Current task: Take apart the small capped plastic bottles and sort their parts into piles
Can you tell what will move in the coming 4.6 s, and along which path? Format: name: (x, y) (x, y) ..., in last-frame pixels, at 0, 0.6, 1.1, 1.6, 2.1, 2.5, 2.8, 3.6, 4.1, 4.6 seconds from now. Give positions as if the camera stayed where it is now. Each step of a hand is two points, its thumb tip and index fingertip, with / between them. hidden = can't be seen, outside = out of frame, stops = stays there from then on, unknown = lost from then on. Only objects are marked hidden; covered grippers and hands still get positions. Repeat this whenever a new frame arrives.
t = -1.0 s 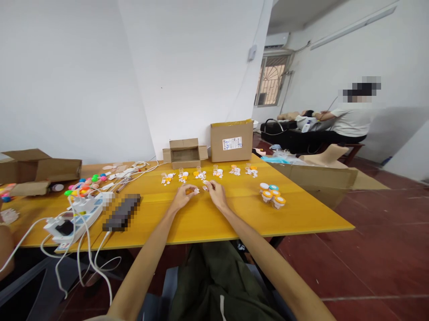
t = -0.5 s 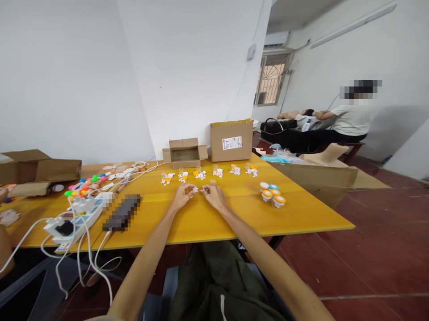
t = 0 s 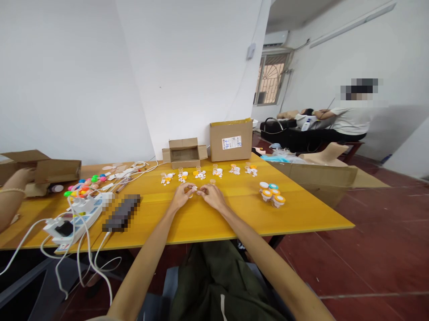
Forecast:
small white plastic part: (194, 188) (201, 187) (204, 187) (204, 188) (204, 188) (204, 188) hidden hidden hidden hidden
left hand: (195, 190)/(196, 188) (197, 192)/(198, 189) (191, 188)/(193, 189) (192, 187)/(194, 189) (192, 189)/(195, 189) (192, 198)/(196, 189) (196, 198)/(197, 188) stops
right hand: (197, 193)/(197, 194) (201, 187)/(200, 191) (207, 191)/(206, 192) (205, 189)/(206, 192) (199, 193)/(200, 195) (204, 191)/(203, 194) (200, 192)/(196, 194) (197, 196)/(193, 198) (197, 195)/(194, 198) (197, 193)/(195, 196)

